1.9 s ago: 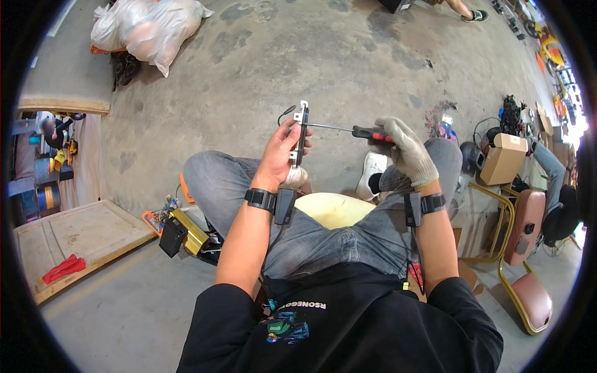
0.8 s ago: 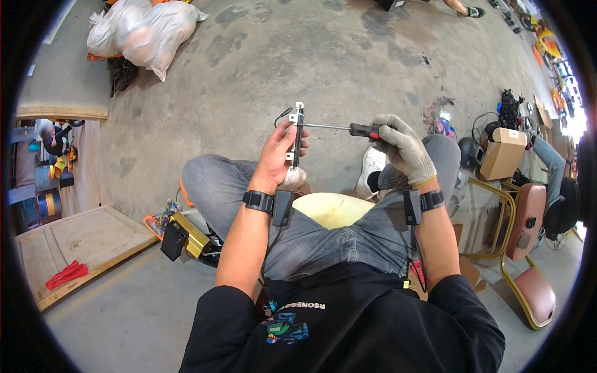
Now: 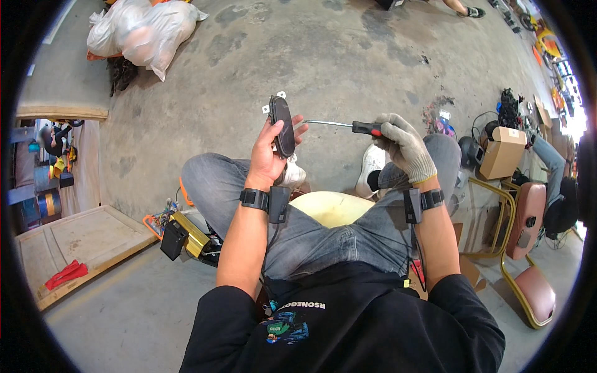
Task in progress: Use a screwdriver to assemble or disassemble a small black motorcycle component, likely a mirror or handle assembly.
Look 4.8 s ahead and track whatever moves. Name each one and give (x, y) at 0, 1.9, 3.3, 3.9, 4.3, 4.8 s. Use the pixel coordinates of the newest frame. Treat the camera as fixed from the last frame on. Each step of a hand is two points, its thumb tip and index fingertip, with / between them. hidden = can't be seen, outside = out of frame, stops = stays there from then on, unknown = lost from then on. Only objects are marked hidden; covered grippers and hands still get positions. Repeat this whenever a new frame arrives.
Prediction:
black oval motorcycle component with white tabs and cable: (281, 126) (301, 135) (285, 127) (294, 125) stops
screwdriver with black and red handle: (358, 127) (393, 103) (356, 132) (352, 134) stops
left hand: (280, 122)/(285, 109) (305, 125)/(306, 129) (272, 126)/(285, 115) (285, 125)/(291, 112) stops
right hand: (386, 124)/(380, 120) (411, 114)/(402, 111) (386, 133)/(377, 124) (378, 132)/(372, 126) (376, 132)/(370, 127) (376, 132)/(368, 129)

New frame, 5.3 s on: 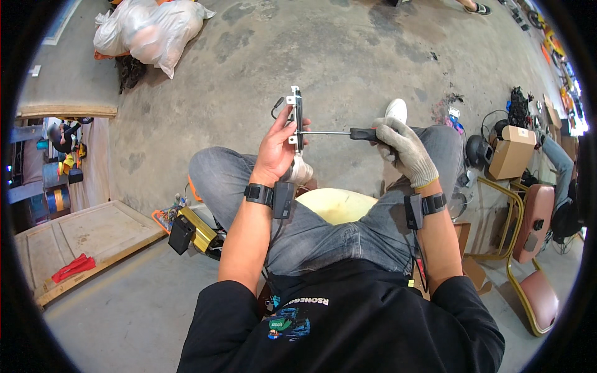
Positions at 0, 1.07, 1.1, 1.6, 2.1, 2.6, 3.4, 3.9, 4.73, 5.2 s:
right hand: (383, 126)/(376, 126) (384, 132)/(374, 131) (380, 136)/(373, 134) (385, 126)/(376, 127) (390, 121)/(377, 125) (380, 138)/(376, 129) (380, 131)/(374, 133) (379, 138)/(375, 130) (383, 130)/(376, 127) (383, 129)/(376, 123)

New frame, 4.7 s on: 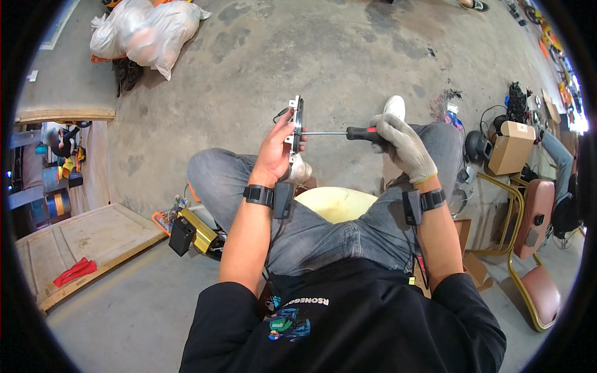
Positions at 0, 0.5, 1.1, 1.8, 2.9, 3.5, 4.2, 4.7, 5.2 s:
black oval motorcycle component with white tabs and cable: (297, 125) (296, 125) (295, 123) (316, 126) (336, 133) (301, 141) (311, 136) (327, 134) (318, 125)
screwdriver with black and red handle: (353, 133) (353, 132) (363, 115) (341, 128) (351, 130) (375, 125) (379, 103) (370, 124) (354, 137)
left hand: (291, 123)/(295, 109) (290, 123)/(294, 109) (289, 122)/(293, 108) (312, 127)/(314, 107) (334, 135)/(334, 116) (296, 137)/(298, 124) (296, 125)/(314, 123) (285, 112)/(331, 127) (305, 118)/(318, 107)
right hand: (381, 127)/(374, 124) (381, 126)/(373, 120) (393, 121)/(383, 112) (328, 140)/(328, 128) (346, 146)/(349, 140) (367, 137)/(368, 142) (372, 109)/(371, 107) (353, 144)/(345, 129) (331, 146)/(328, 134)

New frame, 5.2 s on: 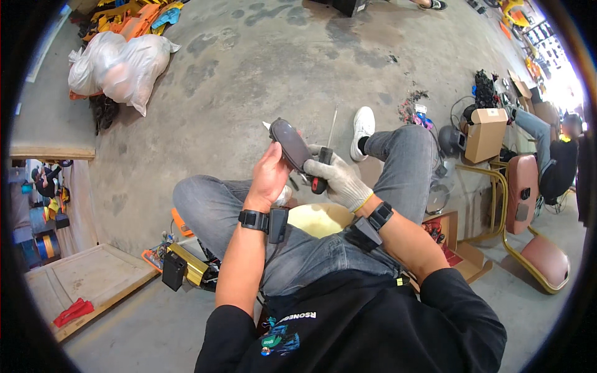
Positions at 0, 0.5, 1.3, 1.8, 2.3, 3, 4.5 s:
black oval motorcycle component with white tabs and cable: (291, 145) (272, 153) (273, 144) (273, 145) (272, 145) (276, 145) (277, 146)
screwdriver with black and red handle: (326, 152) (330, 142) (333, 134) (328, 136) (326, 139) (329, 142) (331, 142)
left hand: (278, 141)/(290, 129) (270, 143)/(271, 126) (282, 157)/(274, 126) (281, 156)/(271, 125) (280, 155)/(268, 124) (282, 156)/(275, 123) (283, 158)/(274, 125)
right hand: (307, 164)/(302, 153) (325, 157)/(326, 150) (356, 138)/(350, 130) (351, 139)/(346, 131) (354, 130)/(343, 141) (356, 134)/(345, 140) (354, 143)/(347, 142)

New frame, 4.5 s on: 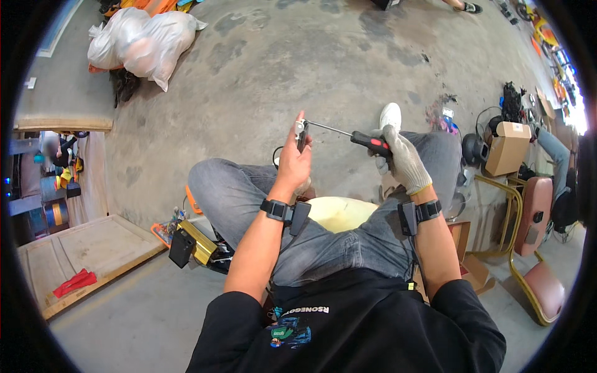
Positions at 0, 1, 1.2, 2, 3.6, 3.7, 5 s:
right hand: (380, 141)/(373, 139) (392, 124)/(379, 124) (381, 138)/(375, 133) (384, 130)/(375, 132) (387, 129)/(377, 128) (389, 127)/(378, 127) (387, 132)/(379, 130)

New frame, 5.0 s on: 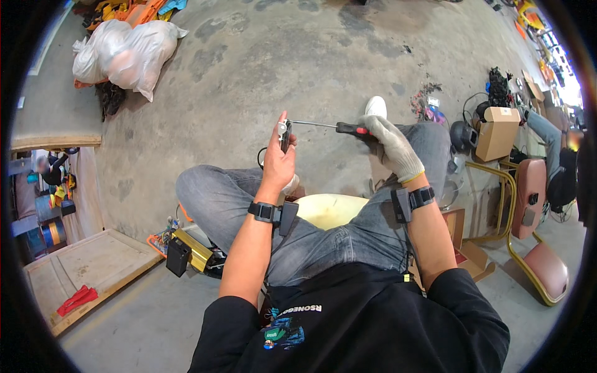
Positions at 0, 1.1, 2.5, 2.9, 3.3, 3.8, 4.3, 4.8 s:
black oval motorcycle component with white tabs and cable: (285, 135) (283, 135) (283, 135) (298, 137) (314, 143) (319, 147) (322, 150) (289, 148)
screwdriver with black and red handle: (341, 128) (341, 127) (346, 128) (365, 114) (346, 118) (344, 118) (342, 124) (344, 123)
left hand: (290, 147)/(284, 113) (290, 148)/(283, 113) (290, 148)/(281, 113) (300, 150)/(299, 121) (312, 153)/(321, 125) (312, 157)/(326, 128) (315, 164)/(320, 128) (293, 142)/(293, 135)
right hand: (371, 125)/(363, 123) (371, 123)/(363, 122) (375, 121)/(366, 122) (358, 134)/(353, 127) (334, 133)/(328, 130) (333, 136)/(334, 139) (339, 139)/(342, 148) (340, 138)/(346, 147)

